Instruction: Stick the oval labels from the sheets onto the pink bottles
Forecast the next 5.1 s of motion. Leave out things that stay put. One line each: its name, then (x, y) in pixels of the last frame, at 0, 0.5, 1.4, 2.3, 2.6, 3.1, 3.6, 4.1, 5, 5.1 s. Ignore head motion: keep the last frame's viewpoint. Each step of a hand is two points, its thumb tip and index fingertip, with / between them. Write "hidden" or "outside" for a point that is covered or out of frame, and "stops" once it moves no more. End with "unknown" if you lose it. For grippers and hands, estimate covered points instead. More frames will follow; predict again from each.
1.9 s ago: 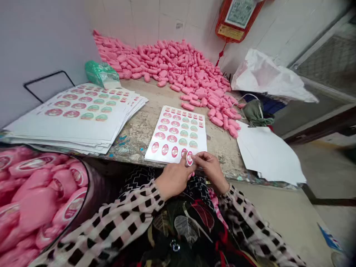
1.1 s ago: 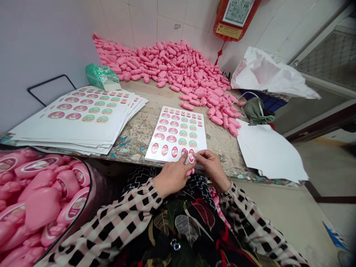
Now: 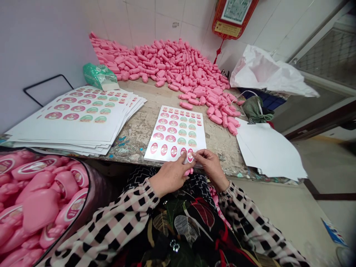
pink bottle: (189, 171) (189, 172) (189, 171) (186, 164) (181, 161) (183, 162) (183, 163) (184, 164) (197, 157) (201, 156)
pink oval label: (190, 155) (190, 155) (190, 155) (200, 146) (190, 160) (185, 163) (185, 164) (185, 165) (199, 157) (202, 155)
left hand: (186, 175)/(197, 160) (187, 175)/(197, 160) (186, 176)/(197, 162) (195, 172)/(195, 155) (179, 143)/(190, 149) (178, 144)/(188, 150) (181, 146)/(190, 152) (181, 146)/(191, 152) (207, 163)/(203, 149) (212, 168)/(206, 148)
right hand: (194, 154)/(196, 157) (194, 154)/(196, 157) (195, 154)/(194, 156) (205, 147)/(205, 150) (198, 159)/(198, 160) (191, 164)/(192, 164) (191, 164)/(192, 164) (191, 165)/(192, 164) (213, 155)/(213, 150) (208, 156)/(209, 149)

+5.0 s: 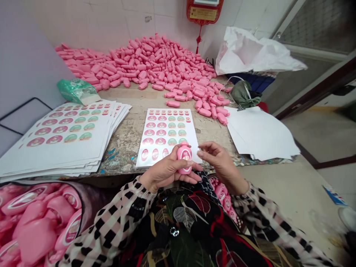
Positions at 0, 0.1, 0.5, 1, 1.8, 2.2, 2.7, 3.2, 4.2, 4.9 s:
pink bottle: (184, 159) (188, 157) (199, 158) (238, 184) hidden hidden hidden hidden hidden hidden
pink bottle: hidden hidden hidden hidden hidden hidden hidden (204, 103) (206, 122) (178, 143)
pink bottle: hidden hidden hidden hidden hidden hidden (200, 116) (204, 142) stops
pink bottle: hidden hidden hidden hidden (205, 111) (201, 113) (218, 141) stops
pink bottle: hidden hidden hidden hidden hidden hidden (220, 118) (214, 133) stops
pink bottle: hidden hidden hidden hidden hidden hidden hidden (197, 102) (212, 118) (204, 124)
pink bottle: hidden hidden hidden hidden hidden hidden hidden hidden (207, 111) (211, 118)
pink bottle: hidden hidden hidden hidden hidden hidden hidden (212, 100) (219, 120) (225, 127)
pink oval label: (186, 158) (189, 156) (201, 160) hidden hidden hidden hidden hidden hidden hidden
left hand: (193, 164)/(190, 149) (199, 168)/(193, 147) (212, 175)/(204, 151) (204, 169)/(205, 157) (184, 165)/(183, 157) (180, 152)/(179, 147) (198, 120)/(199, 114) (198, 103)/(198, 101) (210, 111)/(212, 106) (187, 146)/(185, 132)
right hand: (200, 154)/(201, 148) (194, 156)/(196, 147) (202, 157)/(199, 152) (236, 183)/(236, 181) (213, 106)/(214, 107) (200, 117)/(203, 117) (217, 109)/(218, 110) (210, 101)/(211, 101) (214, 114)/(217, 115) (205, 130)/(204, 124)

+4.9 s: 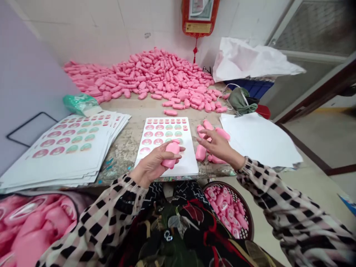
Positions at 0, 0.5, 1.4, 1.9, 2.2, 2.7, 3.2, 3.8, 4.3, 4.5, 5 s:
pink bottle: (171, 154) (159, 168) (164, 167) (164, 169) (164, 169) (164, 168) (165, 168) (165, 165) (161, 165) (148, 165) (152, 169)
pink oval label: (171, 163) (171, 163) (171, 163) (171, 163) (171, 163) (171, 163) (171, 163) (171, 163) (174, 160) (168, 159) (154, 170)
left hand: (179, 157)/(178, 142) (163, 173)/(163, 169) (167, 171)/(163, 167) (166, 172)/(164, 165) (166, 171)/(164, 164) (166, 172)/(164, 165) (166, 172)/(165, 164) (168, 172)/(168, 157) (169, 169)/(166, 155) (142, 149)/(159, 152) (143, 151)/(161, 155)
right hand: (198, 139)/(199, 133) (179, 157)/(179, 157) (177, 159)/(178, 159) (178, 161)/(179, 161) (177, 160)/(179, 161) (177, 160)/(178, 161) (177, 158)/(178, 160) (173, 160)/(178, 162) (176, 157)/(182, 158) (170, 158)/(175, 159) (157, 168)/(163, 168)

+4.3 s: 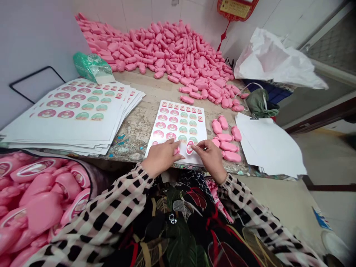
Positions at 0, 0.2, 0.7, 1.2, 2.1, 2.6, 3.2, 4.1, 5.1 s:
pink bottle: (176, 151) (168, 148) (172, 152) (172, 153) (195, 163) (237, 197) hidden hidden hidden
pink bottle: (232, 156) (232, 156) (232, 156) (232, 156) (232, 156) (232, 156) (232, 156) (167, 148) (174, 166)
pink oval label: (190, 148) (187, 146) (174, 154) (174, 154) (197, 164) hidden hidden hidden hidden
left hand: (185, 156)/(182, 142) (167, 130)/(178, 137) (166, 133)/(183, 140) (165, 133)/(183, 140) (207, 177)/(198, 151) (214, 189)/(216, 173) (210, 185)/(211, 172) (178, 150)/(175, 145) (168, 170)/(179, 156)
right hand: (194, 146)/(197, 148) (191, 145)/(194, 147) (180, 152)/(183, 153) (179, 152)/(183, 154) (197, 162)/(196, 162) (234, 198)/(236, 199) (237, 169)/(233, 167) (187, 150)/(183, 148) (183, 146)/(183, 147)

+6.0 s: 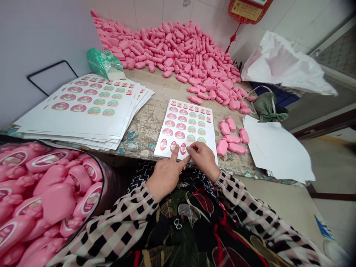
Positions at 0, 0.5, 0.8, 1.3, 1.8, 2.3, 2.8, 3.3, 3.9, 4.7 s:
pink bottle: hidden hidden hidden (175, 155) (175, 156) (176, 156) (184, 159) (209, 167) (240, 210) hidden
pink oval label: (183, 149) (183, 148) (191, 143) (179, 157) (177, 159) (178, 159) (188, 160) (217, 171) hidden hidden
left hand: (178, 170)/(190, 155) (180, 169)/(189, 155) (181, 171)/(190, 156) (169, 139)/(182, 142) (171, 140)/(184, 143) (170, 140)/(185, 143) (198, 169)/(194, 149) (229, 196)/(222, 165) (239, 199)/(230, 177) (201, 165)/(199, 158)
right hand: (189, 148)/(190, 151) (188, 144)/(191, 147) (196, 140)/(200, 143) (186, 157)/(190, 159) (184, 158)/(188, 159) (183, 158)/(187, 159) (195, 158)/(196, 154) (215, 167)/(213, 165) (242, 207)/(244, 213) unknown

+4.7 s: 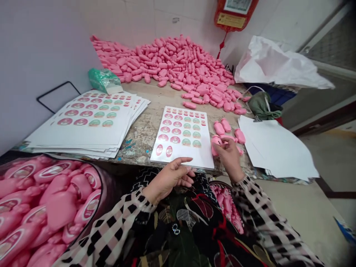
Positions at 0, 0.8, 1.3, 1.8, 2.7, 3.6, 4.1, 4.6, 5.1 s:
pink bottle: hidden (168, 166) (170, 168) (171, 168) (171, 170) (166, 162) (170, 163) (171, 164) (178, 166)
pink oval label: (169, 151) (169, 151) (169, 151) (169, 151) (169, 151) (173, 161) (171, 164) (172, 164) (180, 165)
left hand: (193, 167)/(193, 160) (171, 171)/(173, 158) (167, 172)/(173, 159) (166, 172)/(173, 159) (169, 172)/(176, 156) (160, 147)/(171, 152) (164, 148)/(178, 154) (168, 149)/(179, 154) (189, 174)/(186, 157)

